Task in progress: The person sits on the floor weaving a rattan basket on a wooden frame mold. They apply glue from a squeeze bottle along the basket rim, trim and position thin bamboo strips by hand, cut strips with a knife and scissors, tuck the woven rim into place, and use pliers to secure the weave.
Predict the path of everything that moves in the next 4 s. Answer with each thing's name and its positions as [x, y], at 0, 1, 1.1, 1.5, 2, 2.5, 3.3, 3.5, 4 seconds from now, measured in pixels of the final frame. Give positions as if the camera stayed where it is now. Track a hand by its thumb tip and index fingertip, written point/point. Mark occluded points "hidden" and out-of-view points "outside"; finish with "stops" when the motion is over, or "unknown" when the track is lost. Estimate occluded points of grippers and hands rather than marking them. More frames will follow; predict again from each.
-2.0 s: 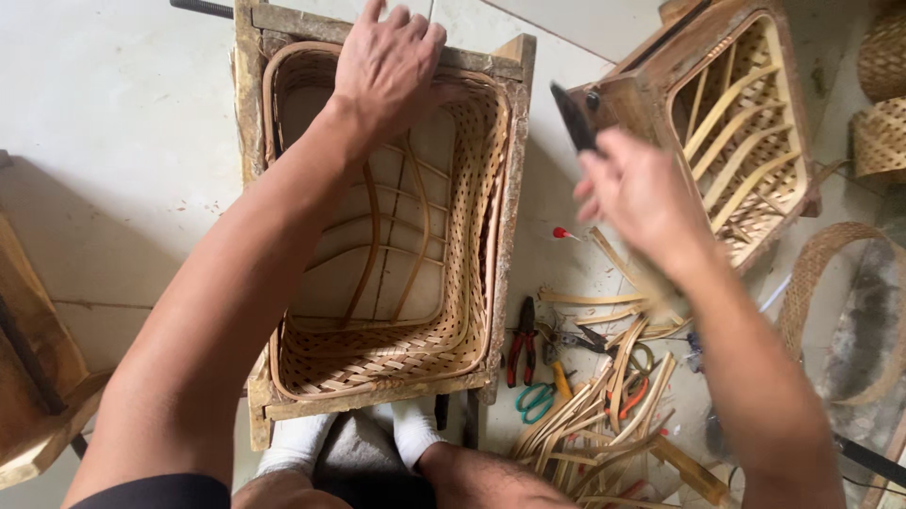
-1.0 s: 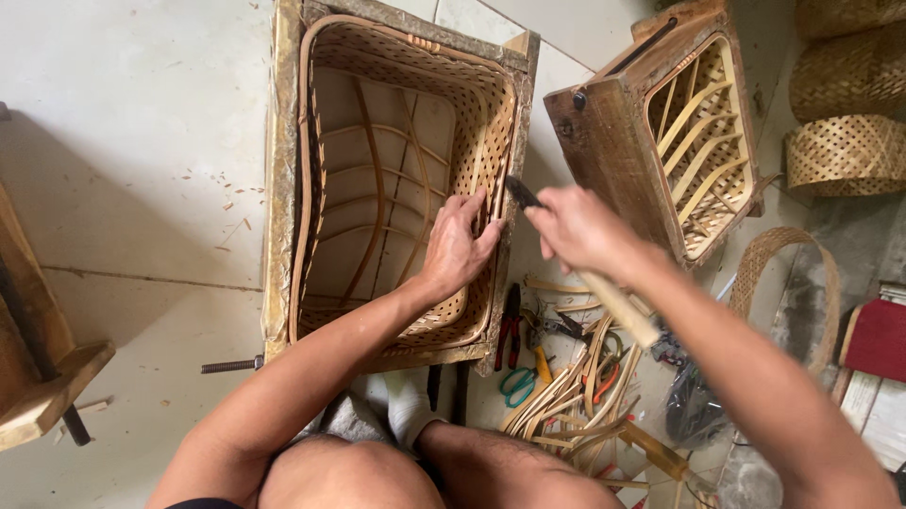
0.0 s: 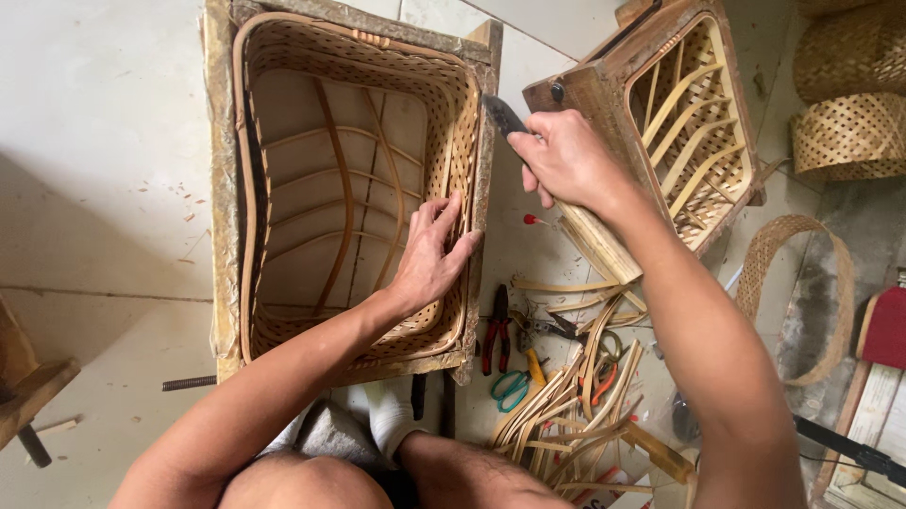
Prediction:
woven basket in wooden frame mold: [354, 187] [359, 192] [356, 195] [355, 224] [360, 228] [360, 206] [336, 247] [346, 258] [347, 264]
knife with wooden handle: [561, 191] [564, 217] [565, 240] [546, 366] [531, 379] [516, 381] [493, 385] stops
left hand: [474, 238]/[454, 192] [480, 237]/[456, 187] [474, 231]/[455, 191] [396, 350]/[390, 292] [336, 391]/[336, 340] [339, 387]/[343, 348] [318, 403]/[326, 367] [312, 399]/[320, 362] [336, 398]/[340, 354]
right hand: [512, 137]/[523, 163] [529, 157]/[529, 167] [542, 184]/[541, 174] [530, 368]/[548, 341] [516, 379]/[546, 353] [435, 186]/[484, 170] [611, 403]/[612, 386] [536, 432]/[532, 423] [497, 386]/[509, 390]

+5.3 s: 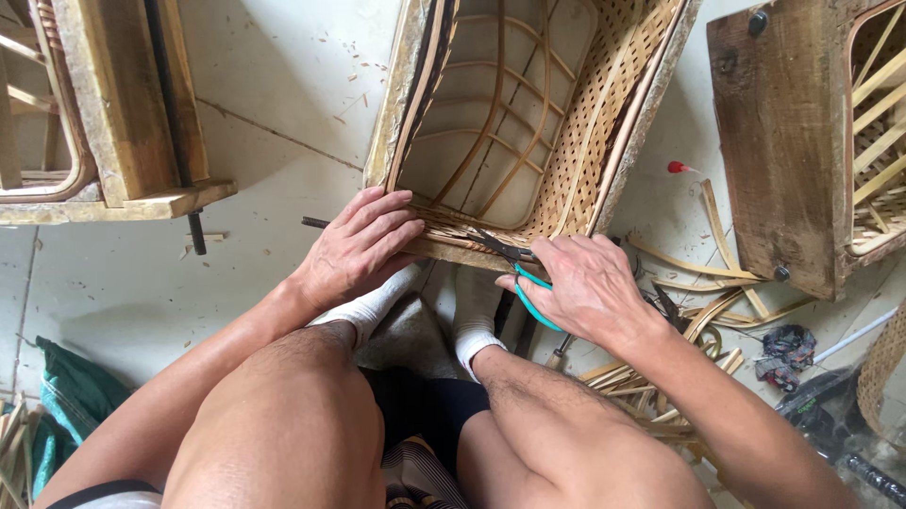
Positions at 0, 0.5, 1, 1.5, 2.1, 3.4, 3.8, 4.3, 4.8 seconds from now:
woven basket in wooden frame mold: [524, 106] [524, 106] [525, 102] [523, 102] [512, 130] [518, 120] [513, 117] [522, 108] [516, 117]
teal-handled scissors: [521, 269] [511, 265] [509, 265] [539, 262] [561, 301] [616, 344] [589, 352] stops
left hand: [414, 257]/[421, 221] [415, 255]/[419, 220] [414, 256]/[422, 219] [417, 256]/[423, 219] [467, 274]/[483, 215] [476, 264]/[486, 214] [471, 241]/[481, 237] [473, 243]/[475, 247] [477, 234]/[477, 238]
right hand: [505, 285]/[541, 262] [498, 284]/[534, 265] [493, 289]/[537, 265] [516, 281]/[550, 270] [535, 317]/[578, 300] [601, 335]/[615, 357] [624, 339]/[629, 338] [497, 257]/[497, 247] [499, 243]/[504, 250]

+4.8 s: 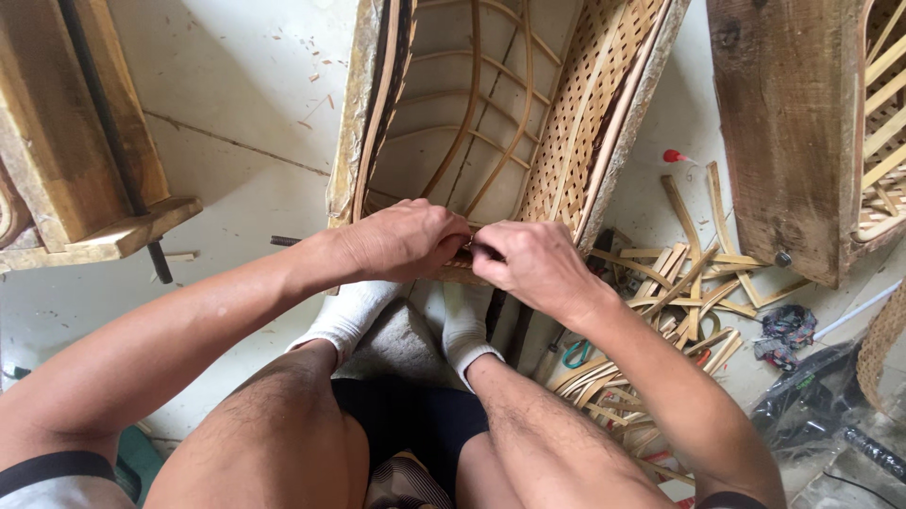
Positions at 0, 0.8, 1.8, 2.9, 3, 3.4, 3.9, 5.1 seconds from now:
woven basket in wooden frame mold: [495, 116] [497, 125] [506, 105] [499, 72] [504, 65] [515, 66] [495, 24] [337, 60]
wooden mold with basket and bamboo braces: [68, 134] [68, 134] [68, 134] [68, 134] [68, 134] outside outside outside
left hand: [460, 245]/[461, 247] [442, 257]/[452, 246] [444, 48]/outside [396, 55]/[340, 9] [291, 100]/[141, 26] outside [132, 54]/outside [406, 227]/[406, 147]
right hand: [484, 251]/[490, 258] [494, 244]/[486, 237] [530, 268]/[579, 216] [574, 164]/[599, 145] [579, 151]/[606, 131] [587, 148]/[630, 136] [623, 47]/[629, 37] [500, 193]/[507, 152]

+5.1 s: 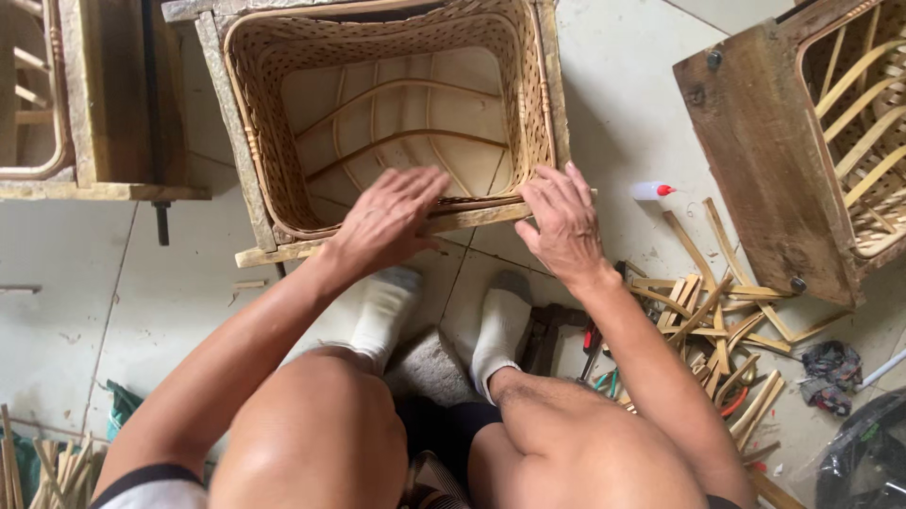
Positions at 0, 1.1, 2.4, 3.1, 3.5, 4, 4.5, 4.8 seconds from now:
woven basket in wooden frame mold: [389, 120] [420, 172] [401, 152] [437, 182] [388, 168] [412, 159] [407, 159] [416, 155]
knife with wooden handle: [590, 361] [590, 361] [627, 332] [651, 436] hidden hidden hidden [655, 381]
teal-handled scissors: [609, 382] [609, 382] [609, 382] [609, 382] [609, 382] [594, 366] [641, 338] [554, 242]
left hand: [438, 243]/[439, 177] [426, 227]/[426, 240] [349, 243]/[342, 205] [338, 293]/[324, 257] [347, 286]/[334, 247] [359, 283]/[347, 245] [359, 278]/[347, 245] [357, 275]/[347, 242]
right hand: [518, 222]/[521, 186] [620, 374]/[636, 366] [620, 346]/[620, 343] [636, 421]/[647, 416] [612, 376]/[628, 378] [503, 441]/[500, 391] [547, 428]/[549, 391] [540, 268]/[566, 232]

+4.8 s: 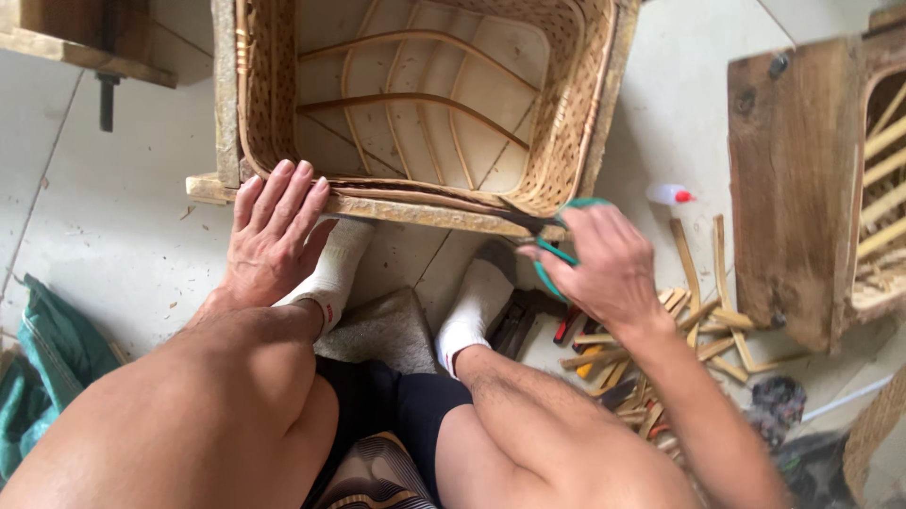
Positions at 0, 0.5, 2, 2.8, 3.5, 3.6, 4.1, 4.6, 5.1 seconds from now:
woven basket in wooden frame mold: [422, 96] [438, 91] [439, 88] [444, 79] [442, 81] [444, 82] [445, 72] stops
teal-handled scissors: [549, 229] [501, 211] [472, 216] [467, 214] [451, 211] [453, 210] [438, 203] stops
left hand: [327, 220]/[322, 180] [328, 216]/[325, 181] [327, 217]/[329, 187] [324, 214]/[331, 180] [324, 213]/[332, 179] [325, 213]/[333, 179] [315, 217]/[308, 178] [309, 215]/[309, 177] [306, 213]/[309, 174]
right hand: [531, 256]/[569, 224] [495, 226]/[517, 197] [456, 227]/[491, 196] [445, 223]/[475, 192] [430, 223]/[462, 190] [431, 223]/[462, 191] [412, 215]/[442, 177] stops

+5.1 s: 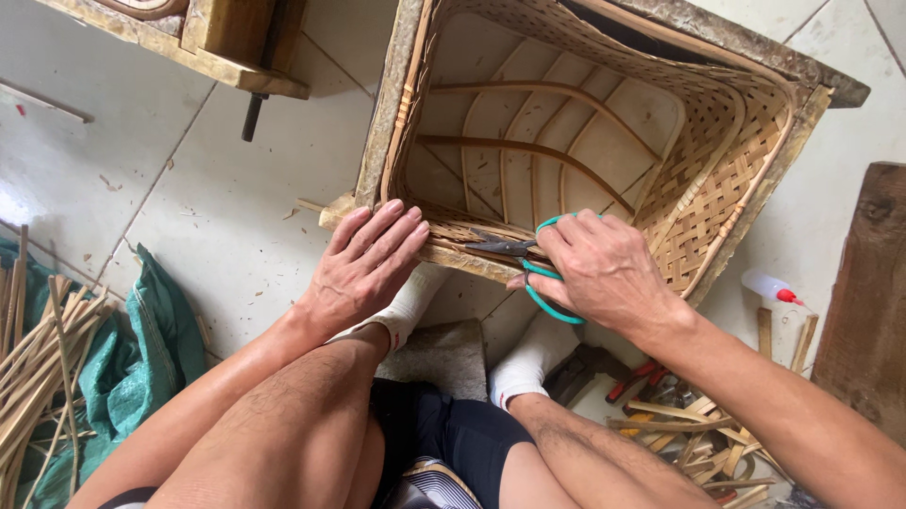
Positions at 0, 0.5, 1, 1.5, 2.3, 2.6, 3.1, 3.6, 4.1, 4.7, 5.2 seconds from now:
woven basket in wooden frame mold: [583, 147] [580, 146] [581, 146] [582, 137] [582, 136] [581, 131] [585, 132] [575, 139] [572, 135] stops
teal-handled scissors: [529, 256] [532, 254] [529, 256] [513, 253] [523, 255] [498, 250] [491, 249] [531, 282] [491, 255] [483, 257] [475, 241]
left hand: [408, 256]/[423, 224] [409, 256]/[423, 225] [407, 255]/[421, 225] [408, 251]/[423, 222] [401, 249]/[379, 198] [397, 249]/[380, 194] [396, 246]/[380, 193] [406, 254]/[377, 193] [413, 240]/[383, 181] [414, 235]/[385, 179] [414, 233]/[387, 177]
right hand: [517, 287]/[555, 250] [519, 282]/[554, 248] [517, 282]/[550, 260] [500, 281]/[538, 248] [506, 286]/[547, 257] [480, 282]/[519, 243] [475, 274]/[512, 251] [503, 310]/[560, 293] [467, 283]/[529, 268] [458, 278]/[513, 262] [448, 264]/[511, 250]

